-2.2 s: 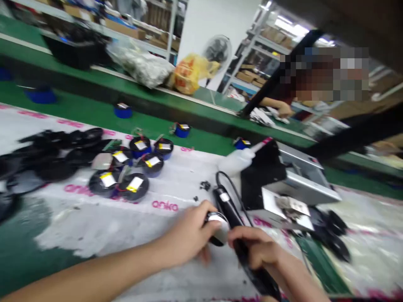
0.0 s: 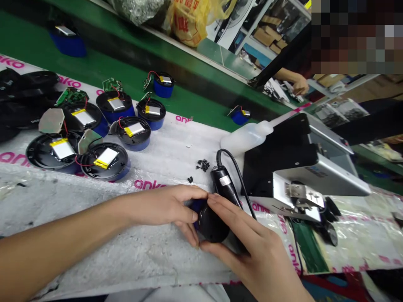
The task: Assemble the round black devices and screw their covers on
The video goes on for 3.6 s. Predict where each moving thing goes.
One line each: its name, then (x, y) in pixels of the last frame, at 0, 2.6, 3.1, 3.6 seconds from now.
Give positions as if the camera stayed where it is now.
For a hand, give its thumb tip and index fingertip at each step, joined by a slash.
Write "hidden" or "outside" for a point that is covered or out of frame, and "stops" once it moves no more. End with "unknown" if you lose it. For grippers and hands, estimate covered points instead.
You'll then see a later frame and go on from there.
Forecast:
round blue and black device with circuit board: (201, 215) (214, 214) stops
round black cover: (213, 221) (222, 218) stops
left hand: (203, 222)/(219, 211) (230, 215)/(228, 215) (226, 216)/(233, 209) (228, 215)/(231, 206)

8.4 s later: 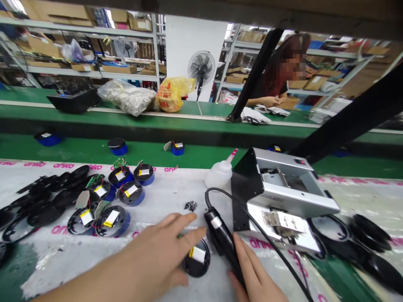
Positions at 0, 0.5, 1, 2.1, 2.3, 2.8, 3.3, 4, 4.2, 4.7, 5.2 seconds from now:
black electric screwdriver: (228, 249) (216, 224) stops
round blue and black device with circuit board: (196, 258) (179, 247) (192, 249) (184, 249) (185, 250) (191, 250) (194, 245) (197, 247) (190, 243) (189, 245) (193, 245)
left hand: (192, 267)/(210, 232) (190, 210)/(191, 215) (182, 220)/(182, 216) (178, 223)/(175, 235) (183, 233)/(182, 229) (195, 278)/(203, 230) (197, 253)/(200, 226) (205, 243)/(203, 234) (201, 248)/(204, 235) (192, 258)/(204, 230) (194, 248)/(205, 228)
right hand: (237, 266)/(226, 237) (180, 253)/(170, 239) (204, 245)/(196, 227) (181, 236)/(177, 235) (186, 237)/(183, 232) (202, 261)/(195, 234) (206, 274)/(207, 248) (209, 279)/(204, 246) (202, 265)/(192, 238) (202, 261)/(187, 251) (203, 255)/(191, 246)

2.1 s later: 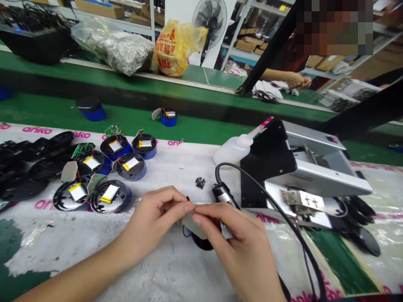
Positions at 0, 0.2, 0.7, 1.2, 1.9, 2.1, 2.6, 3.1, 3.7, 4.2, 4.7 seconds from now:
round blue and black device with circuit board: (203, 230) (204, 232) (206, 229) (207, 222) (211, 225) (203, 220) (202, 223) (205, 222) (207, 223) hidden hidden
left hand: (192, 201)/(188, 214) (199, 212)/(196, 208) (209, 254)/(217, 207) (212, 230)/(211, 203) (218, 220)/(215, 211) (215, 225)/(216, 212) (207, 236)/(216, 207) (208, 226)/(215, 205) (216, 225)/(213, 207) unknown
right hand: (197, 215)/(193, 214) (203, 216)/(201, 212) (221, 241)/(215, 214) (221, 250)/(224, 226) (225, 255)/(222, 225) (217, 242)/(207, 217) (218, 239)/(201, 230) (218, 233)/(205, 223) (213, 229)/(205, 215) (334, 231)/(337, 229) outside

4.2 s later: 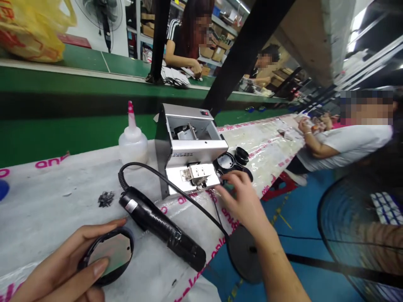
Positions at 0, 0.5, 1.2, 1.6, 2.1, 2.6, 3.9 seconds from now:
round blue and black device with circuit board: hidden hidden (105, 260) (105, 260) (105, 261) (106, 260) (88, 268)
round black cover: hidden (238, 236) (158, 256) (135, 263) (131, 265) (128, 273) (92, 269)
right hand: (222, 185)/(224, 182) (237, 250)/(248, 253) (147, 245)/(165, 248) (140, 277)/(125, 240) (132, 286)/(107, 285) (134, 290)/(126, 248) (97, 287)/(79, 248)

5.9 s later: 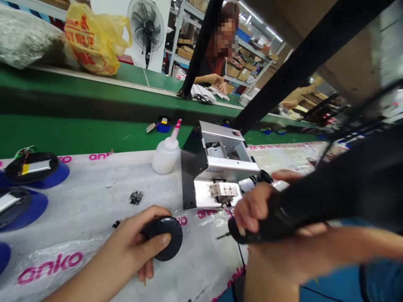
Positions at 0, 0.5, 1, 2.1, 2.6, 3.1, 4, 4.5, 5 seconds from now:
black electric screwdriver: (315, 201) (272, 225) (216, 257) (209, 223) (197, 223) (214, 237) (218, 258) (197, 244) (177, 230)
round blue and black device with circuit board: (159, 236) (162, 237) (164, 234) (168, 240) (169, 241) (170, 244) stops
round black cover: (166, 237) (168, 238) (170, 236) (176, 241) (176, 241) (173, 244) (175, 243) stops
left hand: (176, 230)/(173, 221) (173, 233)/(174, 228) (173, 236)/(175, 228) (175, 273)/(184, 223) (176, 274)/(182, 226) (176, 241)/(182, 237) (191, 294)/(187, 210) (188, 280)/(185, 221) (186, 270)/(187, 225)

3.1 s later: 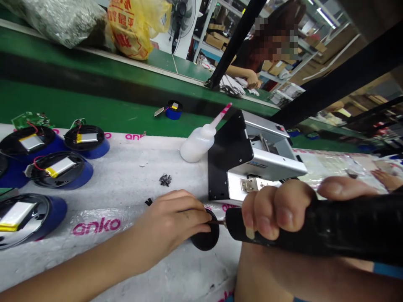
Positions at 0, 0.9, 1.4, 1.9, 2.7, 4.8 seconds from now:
black electric screwdriver: (318, 228) (328, 248) (307, 231) (286, 214) hidden hidden
round blue and black device with circuit board: (200, 229) (199, 229) (199, 230) (199, 229) (181, 216) (87, 91)
round black cover: (205, 230) (205, 229) (205, 231) (205, 230) (191, 218) (82, 73)
left hand: (214, 227)/(216, 225) (226, 280)/(220, 200) (219, 266)/(214, 211) (217, 257)/(216, 215) (189, 229)/(210, 196) (108, 50)/(104, 54)

